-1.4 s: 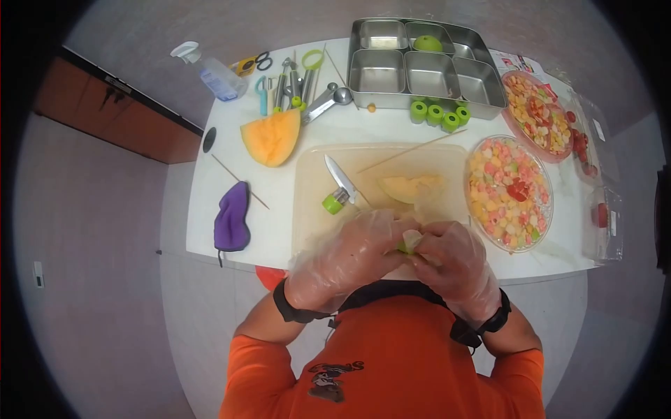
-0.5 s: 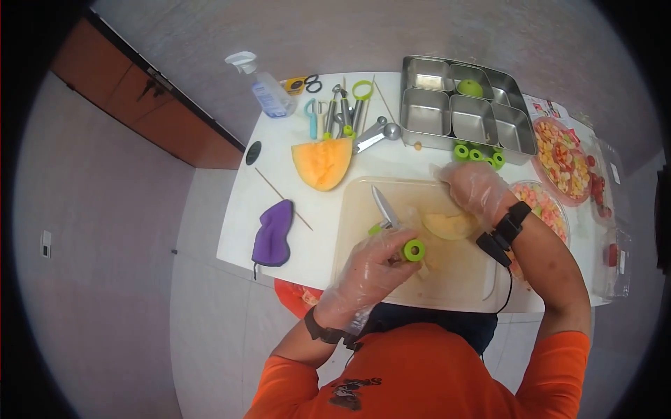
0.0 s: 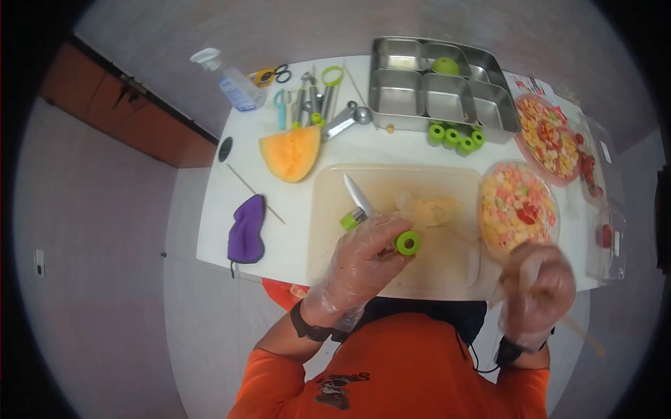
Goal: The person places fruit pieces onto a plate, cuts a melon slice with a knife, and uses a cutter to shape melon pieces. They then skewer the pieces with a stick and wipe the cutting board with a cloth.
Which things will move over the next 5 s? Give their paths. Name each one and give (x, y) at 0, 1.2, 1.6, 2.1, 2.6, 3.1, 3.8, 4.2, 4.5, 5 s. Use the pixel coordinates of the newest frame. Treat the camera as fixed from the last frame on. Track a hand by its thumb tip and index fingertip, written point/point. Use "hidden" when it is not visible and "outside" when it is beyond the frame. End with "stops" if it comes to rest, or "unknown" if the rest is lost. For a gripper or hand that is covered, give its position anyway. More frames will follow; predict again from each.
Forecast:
green-handled fruit cutter: (408, 243) (434, 257) (312, 201) (316, 208) (339, 201) (377, 150) (403, 136) (422, 146) (424, 152) (423, 142)
wooden skewer: (529, 287) (508, 306) (524, 287) (506, 281) (511, 285) (520, 284) (526, 283) (527, 284) (536, 286) (535, 285)
left hand: (409, 253)/(409, 227) (431, 264)/(441, 240) (321, 215)/(308, 190) (324, 221)/(310, 196) (338, 210)/(334, 191) (372, 158)/(373, 138) (400, 152)/(387, 138) (415, 152)/(413, 132) (418, 152)/(420, 138) (419, 143)/(418, 134)
right hand: (508, 283)/(518, 289) (484, 300)/(491, 292) (514, 286)/(526, 286) (494, 285)/(504, 282) (501, 285)/(510, 286) (503, 285)/(515, 282) (508, 285)/(518, 282) (509, 286)/(520, 283) (517, 288)/(528, 285) (517, 286)/(527, 285)

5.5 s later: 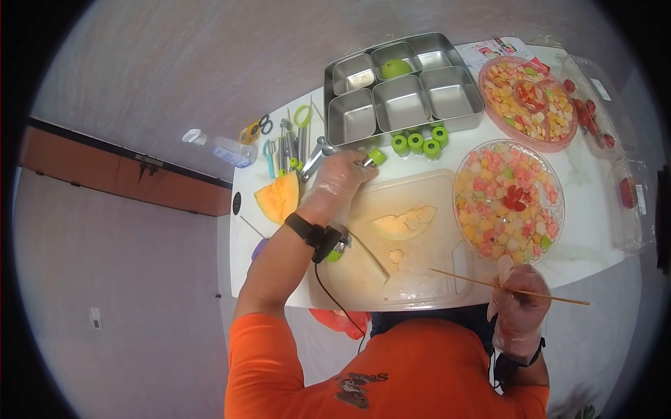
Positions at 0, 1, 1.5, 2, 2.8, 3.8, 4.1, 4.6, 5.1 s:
wooden skewer: (508, 289) (511, 295) (510, 295) (506, 293) (500, 296) (500, 296) (500, 295) (503, 297) (495, 292)
left hand: (377, 172)/(364, 155) (384, 161)/(383, 151) (386, 167)/(385, 149) (381, 170)/(378, 150) (369, 164)/(366, 159) (396, 161)/(379, 146) (380, 151)/(382, 157) (339, 173)/(335, 171) (343, 265)/(339, 244)
right hand: (493, 290)/(506, 286) (489, 294)/(500, 290) (490, 298)/(501, 293) (487, 294)/(497, 290) (483, 297)/(492, 293) (484, 299)/(494, 295) (483, 298)/(494, 292) (485, 300)/(495, 295) (481, 295)/(489, 290)

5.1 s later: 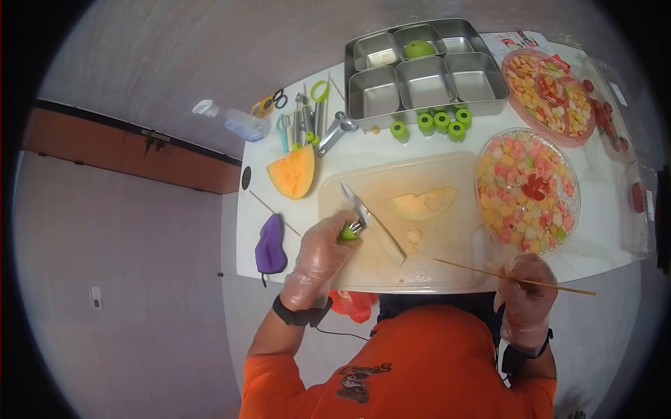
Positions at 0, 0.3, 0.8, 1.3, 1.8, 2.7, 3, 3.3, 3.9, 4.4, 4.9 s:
wooden skewer: (515, 279) (515, 278) (531, 279) (531, 276) (534, 284) (535, 282) (526, 284) stops
green-handled fruit cutter: (350, 230) (346, 194) (388, 141) (387, 128) stops
green-handled fruit cutter: (457, 131) (457, 131) (457, 131) (457, 131) (445, 145) (416, 176) (414, 200) (415, 204) (417, 203) stops
left hand: (359, 243)/(356, 221) (342, 204)/(332, 200) (391, 147)/(393, 132) (396, 138)/(386, 123) (452, 136)/(462, 126) (410, 181)/(420, 163) (407, 208)/(419, 184) (408, 212)/(422, 186) (411, 214)/(427, 185) (412, 216)/(419, 192) (414, 218)/(419, 195)
right hand: (501, 280)/(509, 276) (500, 280)/(509, 276) (518, 280)/(529, 275) (516, 278)/(527, 274) (518, 285)/(530, 282) (521, 285)/(533, 278) (513, 287)/(523, 281) stops

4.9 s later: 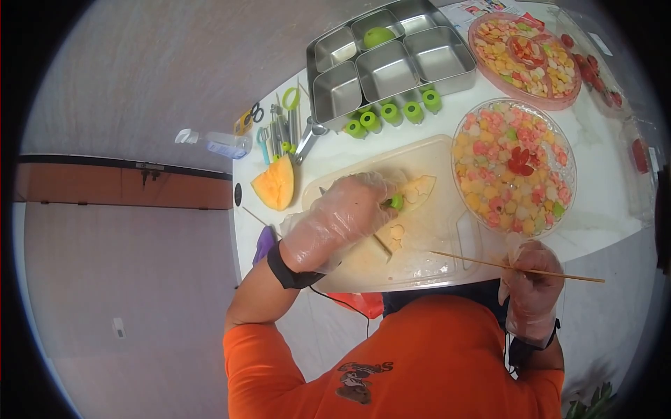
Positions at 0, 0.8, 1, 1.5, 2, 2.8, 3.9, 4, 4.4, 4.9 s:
wooden skewer: (518, 269) (502, 255) (468, 262) (458, 264) (454, 262) (455, 261) (455, 259) (455, 258) (460, 257) (459, 249)
green-handled fruit cutter: (395, 202) (395, 202) (395, 202) (391, 198) (387, 194) (395, 203) (389, 193) (388, 191) (371, 183) (328, 237)
left hand: (390, 214)/(393, 190) (392, 217)/(394, 191) (392, 216)/(395, 191) (389, 213)/(391, 184) (379, 207)/(380, 181) (392, 214)/(389, 197) (385, 207)/(384, 182) (383, 204)/(383, 181) (364, 197)/(364, 178) (331, 245)/(323, 226)
right hand: (504, 272)/(515, 265) (484, 246)/(492, 243) (461, 255)/(458, 251) (458, 265)/(453, 261) (457, 265)/(452, 260) (456, 263)/(454, 258) (454, 259)/(451, 257) (455, 260)/(451, 258) (456, 262)/(454, 257) (449, 250)/(446, 246)

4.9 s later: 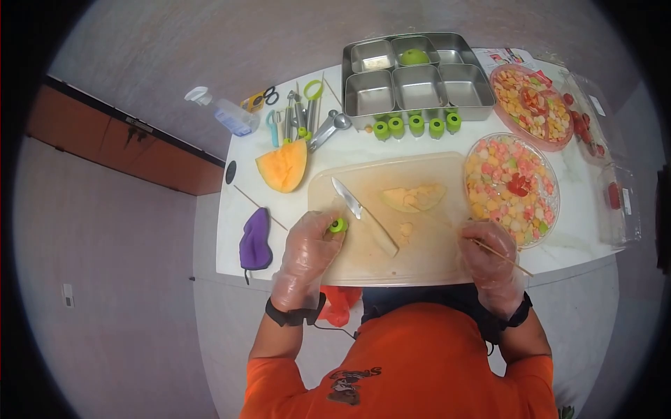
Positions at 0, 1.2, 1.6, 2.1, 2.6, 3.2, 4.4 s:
thin melon slice: (414, 198) (414, 198) (414, 197) (414, 198) (418, 204) (409, 225) (409, 183)
left hand: (340, 233)/(336, 213) (385, 206)/(388, 191) (386, 204)/(386, 190) (381, 200)/(395, 178) (382, 201)/(398, 184) (378, 216)/(399, 210) (380, 185)/(385, 169)
right hand: (465, 243)/(466, 237) (476, 242)/(477, 238) (472, 238)/(474, 234) (468, 242)/(471, 236) (471, 245)/(474, 241) (470, 250)/(472, 246) (475, 250)/(476, 246)

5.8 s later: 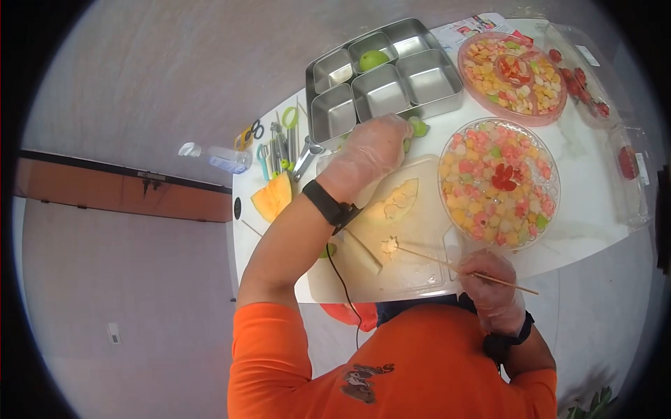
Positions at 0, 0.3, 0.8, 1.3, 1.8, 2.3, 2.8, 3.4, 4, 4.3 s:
wooden skewer: (468, 271) (467, 271) (466, 269) (465, 268) (436, 258) (437, 268) (434, 266) (467, 271) (446, 308) (428, 307)
green-handled fruit cutter: (406, 145) (378, 165) (371, 211) (373, 212) (372, 213) (369, 208) (358, 201) (364, 231) (393, 253) hidden
left hand: (399, 143)/(405, 132) (382, 162)/(378, 146) (368, 219)/(369, 202) (368, 224)/(371, 202) (371, 226)/(371, 204) (367, 221)/(367, 198) (353, 210)/(354, 196) (366, 242)/(363, 213) (388, 254)/(400, 232) (395, 259)/(406, 237)
right hand: (463, 274)/(466, 272) (462, 275)/(468, 270) (464, 273)/(466, 271) (463, 274)/(467, 270) (441, 263)/(439, 258) (436, 276)/(432, 272) (437, 273)/(432, 268) (466, 279)/(471, 275) (430, 296)/(427, 295) (413, 293)/(397, 287)

